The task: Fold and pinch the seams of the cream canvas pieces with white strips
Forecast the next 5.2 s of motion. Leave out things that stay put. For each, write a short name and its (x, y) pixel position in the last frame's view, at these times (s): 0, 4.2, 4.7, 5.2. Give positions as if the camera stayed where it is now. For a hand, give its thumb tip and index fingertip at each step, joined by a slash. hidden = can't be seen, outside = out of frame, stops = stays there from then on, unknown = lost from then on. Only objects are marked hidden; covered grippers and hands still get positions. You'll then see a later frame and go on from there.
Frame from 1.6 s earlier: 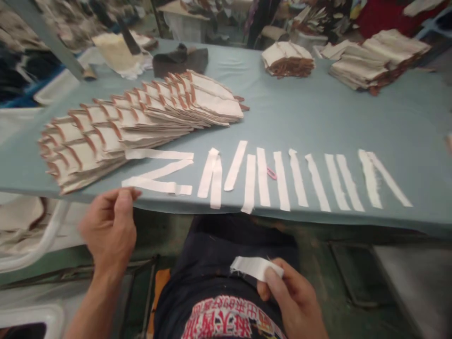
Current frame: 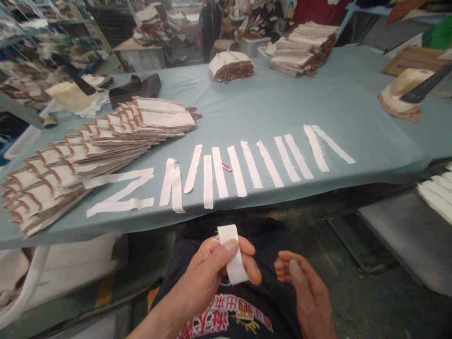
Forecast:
white fabric strip: (232, 254) hidden (306, 324) (251, 312)
cream canvas piece with brown lining: hidden (263, 218) (255, 286) (231, 282)
left hand: (237, 238)/(252, 253) (227, 217)/(252, 187) (225, 290)/(243, 294) (212, 270)/(214, 268)

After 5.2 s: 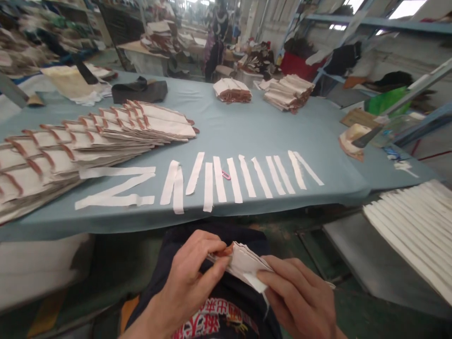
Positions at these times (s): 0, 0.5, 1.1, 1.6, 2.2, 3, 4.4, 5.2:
white fabric strip: (258, 284) (250, 275) (245, 288) (260, 262) (274, 285) (242, 294) (251, 289) (246, 285)
cream canvas piece with brown lining: (242, 264) (239, 260) (234, 266) (234, 260) (236, 265) (218, 274) (227, 278) (224, 278)
left hand: (223, 256)/(227, 252) (222, 250)/(225, 251) (233, 262)/(233, 271) (233, 263)/(236, 274) (232, 257)/(234, 263) (216, 262)/(214, 268) (226, 265)/(227, 275) (220, 261)/(224, 270)
right hand: (268, 279)/(257, 276) (262, 269)/(252, 269) (253, 280)/(244, 285) (258, 252)/(256, 257) (262, 246)/(270, 259) (213, 261)/(224, 267) (221, 256)/(237, 270) (218, 253)/(232, 266)

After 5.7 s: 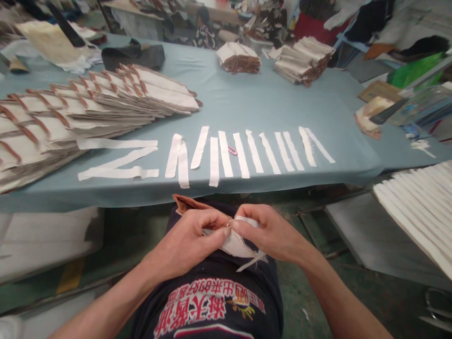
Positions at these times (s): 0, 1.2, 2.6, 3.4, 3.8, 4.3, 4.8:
white fabric strip: (251, 231) (244, 227) (261, 257) (255, 244) (259, 239) (238, 237) (241, 227)
cream canvas piece with brown lining: (232, 240) (231, 241) (235, 246) (221, 247) (224, 238) stops
left hand: (227, 231)/(233, 240) (227, 227)/(230, 235) (231, 222)/(229, 227) (221, 226)/(218, 238) (224, 222)/(221, 233) (227, 217)/(226, 229) (228, 209)/(231, 223)
right hand: (231, 224)/(242, 235) (233, 229)/(237, 235) (242, 215)/(243, 226) (252, 232)/(254, 250) (226, 246)/(223, 255) (245, 232)/(233, 238) (240, 222)/(234, 227)

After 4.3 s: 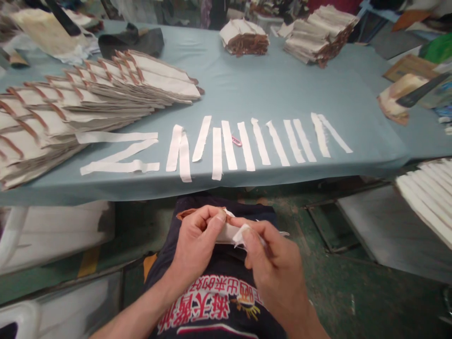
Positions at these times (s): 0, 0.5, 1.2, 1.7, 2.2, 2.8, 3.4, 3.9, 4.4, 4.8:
white fabric strip: (242, 235) (246, 224) (241, 219) (241, 214) (237, 214) (236, 212) (235, 213) (226, 211) (232, 214) (237, 251)
cream canvas piece with brown lining: (227, 233) (227, 232) (221, 228) (220, 228) (219, 226) (220, 218) (218, 223) (216, 221) (215, 217) (215, 236)
left hand: (229, 214)/(229, 226) (231, 204)/(234, 220) (228, 202)/(217, 224) (227, 202)/(213, 224) (224, 200)/(211, 224) (225, 217)/(230, 209) (222, 213)/(228, 211) (217, 218)/(225, 212) (210, 219)/(220, 219) (209, 226)/(215, 232)
right hand: (249, 230)/(237, 235) (244, 218)/(238, 224) (235, 213)/(233, 219) (232, 212)/(233, 218) (232, 211)/(231, 217) (232, 210)/(232, 217) (231, 207)/(233, 212) (228, 205)/(231, 215) (223, 211)/(229, 213) (216, 223)/(231, 225)

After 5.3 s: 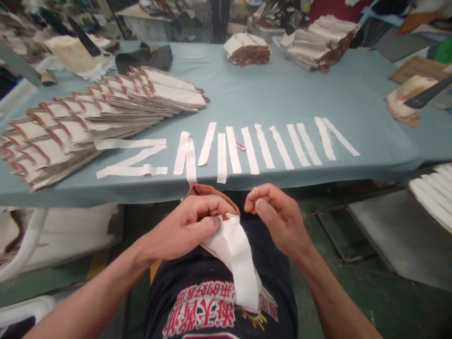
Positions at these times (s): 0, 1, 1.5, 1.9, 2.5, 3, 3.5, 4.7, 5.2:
white fabric strip: (242, 264) (244, 279) (255, 293) (250, 292) (264, 279) (238, 226) (234, 222) (231, 223) (227, 228)
cream canvas piece with brown lining: (221, 240) (232, 250) (236, 255) (233, 258) (240, 253) (229, 232) (229, 236) (222, 227) (220, 227)
left hand: (220, 229)/(232, 233) (229, 236)/(241, 237) (229, 223)/(234, 244) (246, 240)/(219, 252) (242, 235)/(218, 244) (226, 210)/(213, 229) (229, 213)/(209, 228) (230, 211)/(215, 225) (226, 228)/(220, 235)
right hand: (246, 204)/(243, 208) (241, 236)/(246, 244) (253, 242)/(255, 252) (254, 238)/(256, 256) (244, 224)/(248, 236) (237, 226)/(245, 239) (233, 215)/(247, 234) (233, 227)/(242, 243) (229, 233)/(233, 248)

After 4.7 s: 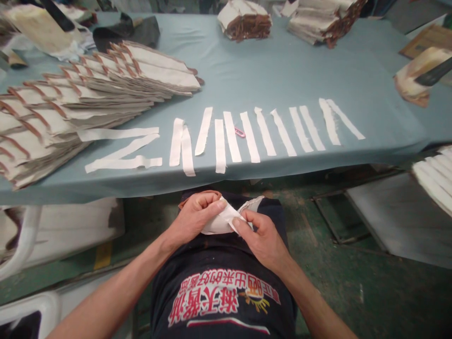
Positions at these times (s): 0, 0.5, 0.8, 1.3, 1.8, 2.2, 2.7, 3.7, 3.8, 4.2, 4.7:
white fabric strip: (232, 215) (228, 219) (235, 221) (239, 220) (241, 217) (240, 215) (238, 213) (250, 239) (250, 240) (249, 243) (265, 269)
cream canvas piece with brown lining: (222, 219) (221, 219) (225, 221) (227, 219) (230, 227) (229, 221) (225, 221) (236, 232) (236, 233) (232, 236) (249, 243)
left hand: (231, 202)/(216, 217) (227, 219)/(221, 226) (230, 225)/(219, 235) (230, 223)/(217, 230) (236, 221)/(229, 233) (233, 208)/(225, 228) (232, 201)/(229, 218) (244, 223)/(222, 238) (242, 227)/(223, 243) (239, 217)/(217, 232) (249, 232)/(261, 232)
right hand: (234, 219)/(243, 234) (230, 224)/(234, 238) (239, 228)/(243, 244) (249, 231)/(249, 231) (240, 218)/(240, 215) (234, 214)/(240, 221) (231, 215)/(242, 224) (233, 218)/(243, 227) (237, 221)/(240, 230) (236, 205)/(244, 225) (239, 236)/(249, 214)

